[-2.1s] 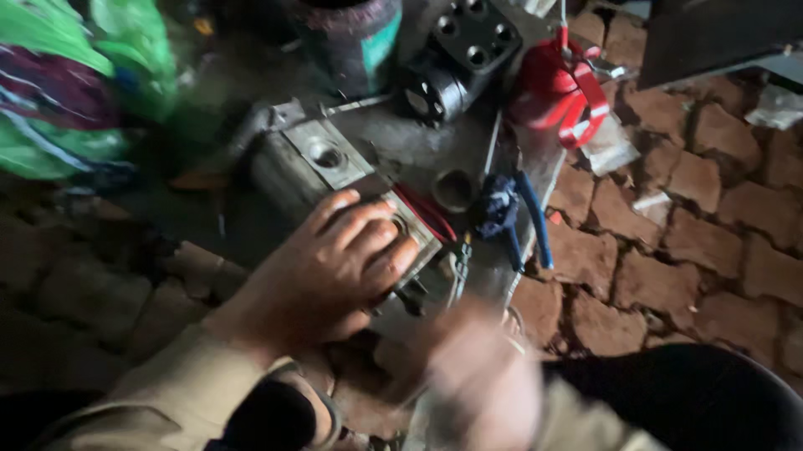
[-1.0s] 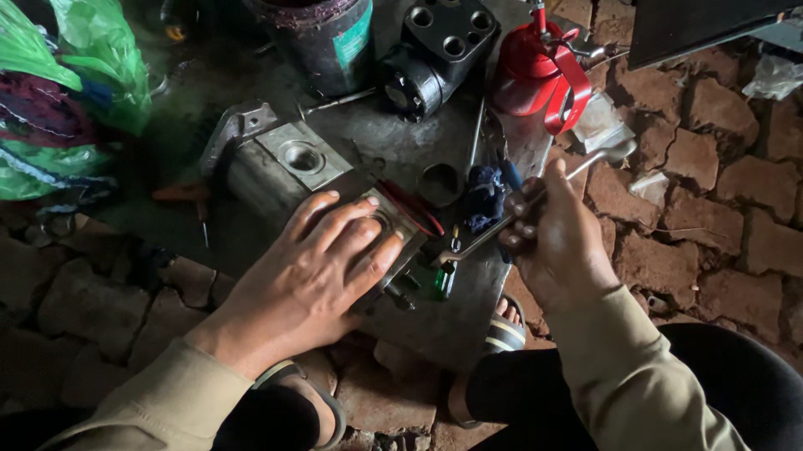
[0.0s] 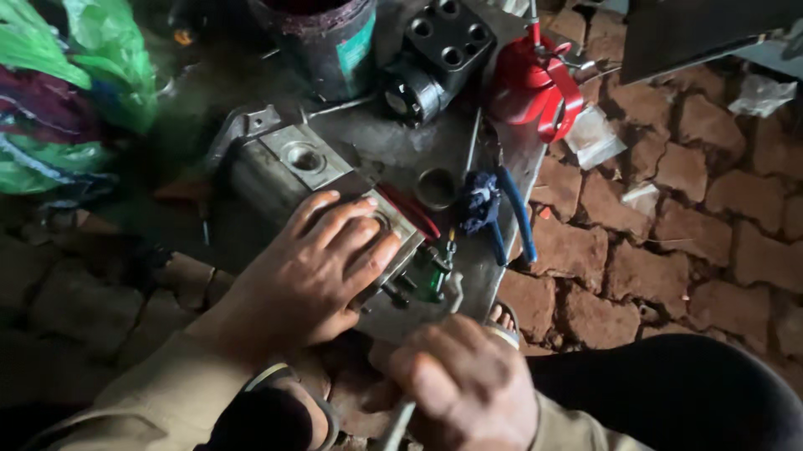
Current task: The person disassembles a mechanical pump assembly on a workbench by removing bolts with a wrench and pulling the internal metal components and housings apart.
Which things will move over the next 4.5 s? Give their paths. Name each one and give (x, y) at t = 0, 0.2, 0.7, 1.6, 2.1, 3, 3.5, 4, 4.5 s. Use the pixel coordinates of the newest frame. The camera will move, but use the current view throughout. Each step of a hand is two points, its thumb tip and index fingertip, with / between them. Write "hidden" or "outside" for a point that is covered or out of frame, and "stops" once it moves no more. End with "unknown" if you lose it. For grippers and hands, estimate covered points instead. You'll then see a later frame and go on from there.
offset ring wrench: (418, 382) (600, 223) (531, 195) (594, 190) (534, 200) (385, 345) (583, 217) (586, 191) (586, 183)
left hand: (358, 312)/(396, 234) (358, 307)/(396, 232) (355, 270)/(395, 233) (362, 312)/(395, 240) (350, 270)/(394, 232) (362, 307)/(395, 233) stops
right hand: (406, 384)/(402, 353) (558, 225)/(513, 248) (559, 148)/(535, 180) (592, 183)/(541, 221) (554, 160)/(532, 186) (390, 375)/(375, 331) (553, 218)/(491, 240) (564, 190)/(521, 208) (581, 178)/(535, 205)

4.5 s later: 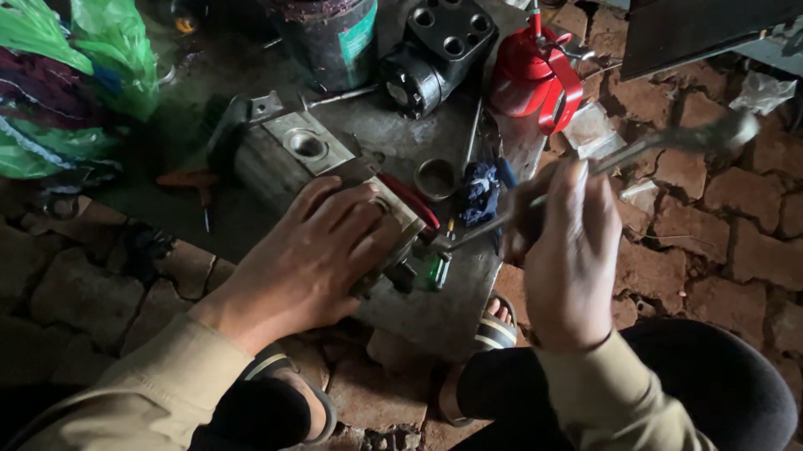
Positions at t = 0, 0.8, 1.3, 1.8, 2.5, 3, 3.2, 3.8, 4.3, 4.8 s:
offset ring wrench: (583, 177) (406, 364) (583, 163) (535, 188) (558, 175) (380, 351) (389, 363) (576, 242) (556, 181) (373, 351)
left hand: (357, 301)/(397, 222) (359, 305)/(401, 225) (361, 299)/(396, 225) (356, 259)/(396, 219) (360, 296)/(393, 220) (358, 301)/(400, 220) (358, 303)/(398, 222) (356, 296)/(397, 225) (360, 265)/(399, 219) (352, 299)/(394, 221)
right hand: (579, 172)/(533, 199) (386, 391)/(386, 362) (598, 142)/(554, 171) (563, 146)/(545, 169) (585, 139)/(553, 170) (369, 403)/(358, 378) (362, 404)/(361, 373) (560, 222)/(510, 258) (593, 140)/(563, 168) (361, 386)/(345, 351)

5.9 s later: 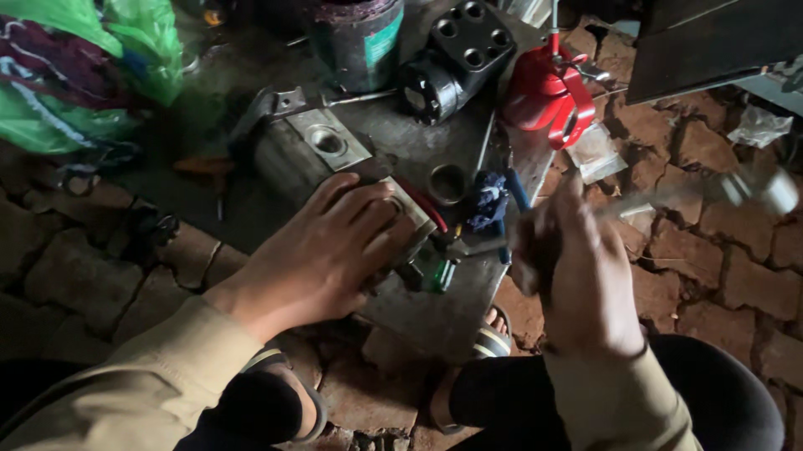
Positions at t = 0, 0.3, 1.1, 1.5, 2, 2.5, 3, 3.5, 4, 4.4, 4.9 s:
offset ring wrench: (609, 212) (560, 189) (574, 179) (559, 186) (371, 335) (382, 336) (501, 371) (588, 197) (530, 214) (585, 189) (600, 253)
left hand: (367, 288)/(410, 218) (363, 253)/(406, 217) (368, 278)/(405, 217) (355, 236)/(403, 215) (363, 270)/(408, 216) (363, 255)/(412, 217) (364, 287)/(411, 223) (367, 241)/(413, 215) (368, 280)/(413, 215) (367, 265)/(411, 216) (363, 286)/(416, 223)
right hand: (577, 191)/(537, 230) (578, 162)/(539, 182) (566, 161)/(509, 204) (574, 161)/(521, 177) (353, 396)/(330, 354) (391, 349)/(383, 326) (481, 332)/(451, 321) (570, 190)/(539, 220) (534, 193)/(517, 210) (531, 201)/(510, 217) (507, 260)/(493, 257)

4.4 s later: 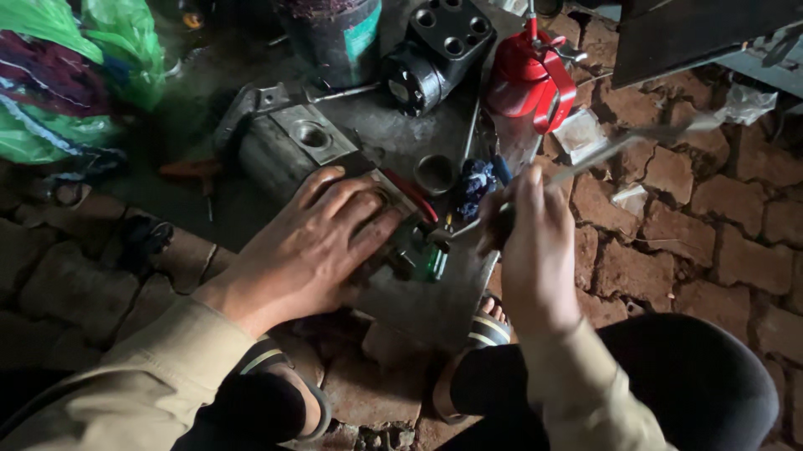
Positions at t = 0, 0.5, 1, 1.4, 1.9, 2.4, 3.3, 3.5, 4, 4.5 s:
offset ring wrench: (571, 173) (586, 236) (524, 196) (481, 356) (560, 296) (532, 192) (389, 352) (603, 347) (481, 269) (459, 269)
left hand: (358, 260)/(397, 208) (354, 281)/(403, 215) (355, 267)/(399, 210) (362, 268)/(400, 215) (358, 279)/(395, 214) (356, 259)/(400, 211) (360, 287)/(401, 209) (357, 285)/(399, 212) (356, 254)/(400, 210) (346, 261)/(394, 210)
right hand: (517, 188)/(497, 205) (495, 248)/(481, 246) (526, 174)/(506, 196) (447, 296)/(441, 278) (509, 253)/(464, 271) (538, 171)/(511, 194) (391, 374)/(388, 344) (529, 305)/(541, 299) (458, 235)/(447, 256) (448, 248)/(439, 252)

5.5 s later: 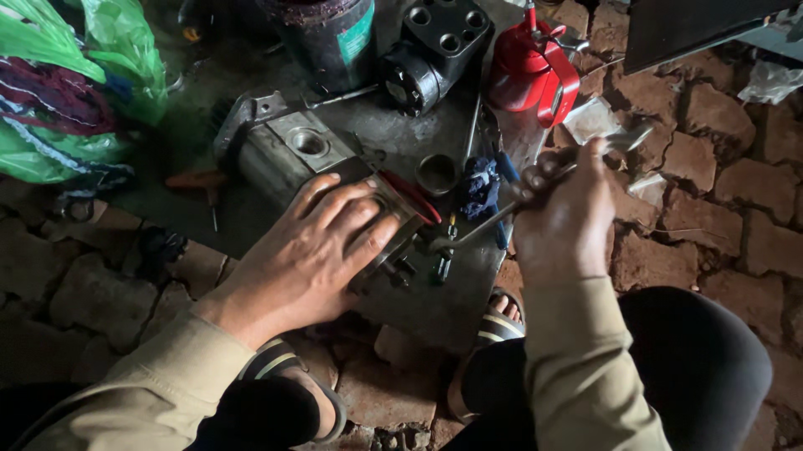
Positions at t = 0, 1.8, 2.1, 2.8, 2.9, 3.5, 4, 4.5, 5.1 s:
offset ring wrench: (540, 192) (367, 345) (574, 225) (516, 194) (518, 193) (373, 359) (587, 198) (550, 194) (399, 351)
left hand: (351, 256)/(394, 216) (357, 273)/(399, 214) (362, 288)/(401, 217) (357, 277)/(400, 216) (355, 281)/(399, 215) (374, 293)/(398, 217) (352, 292)/(392, 219) (356, 289)/(399, 221) (365, 295)/(399, 223)
right hand: (609, 142)/(570, 161) (311, 421)/(330, 397) (588, 213)/(552, 217) (586, 140)/(549, 159) (587, 142)/(548, 161) (331, 391)/(376, 354) (686, 154)/(596, 186) (646, 147)/(581, 174) (321, 389)/(353, 345)

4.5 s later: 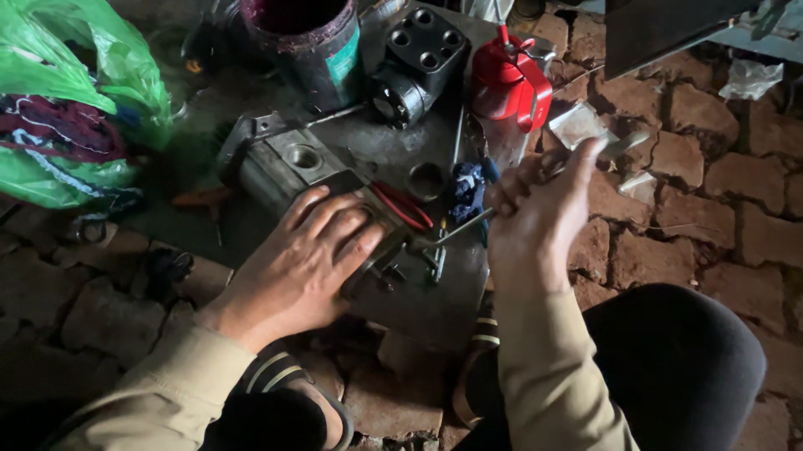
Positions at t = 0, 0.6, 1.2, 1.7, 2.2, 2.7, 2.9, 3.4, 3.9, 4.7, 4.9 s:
offset ring wrench: (521, 193) (377, 337) (443, 266) (441, 270) (404, 319) (391, 324) (368, 345) (376, 318) (502, 237) (472, 216) (481, 215)
silver metal pump assembly: (314, 199) (314, 199) (314, 199) (307, 202) (285, 225) (273, 234) (276, 230) (274, 227) (285, 226) stops
left hand: (347, 290)/(382, 224) (354, 295)/(381, 226) (344, 269)/(379, 222) (333, 268)/(371, 225) (342, 350)/(335, 258) (341, 352)/(284, 274) (307, 299)/(245, 245) (283, 232)/(212, 189) (233, 200)/(173, 169) (229, 141)/(207, 144) (215, 137)/(200, 138)
right hand: (602, 145)/(547, 173) (307, 373)/(335, 331) (420, 247)/(421, 270) (420, 259)/(420, 277) (396, 310)/(401, 300) (371, 344)/(387, 300) (368, 347)/(371, 314) (362, 325)/(367, 315) (569, 180)/(530, 202) (557, 161)/(510, 182) (572, 159)/(518, 176)

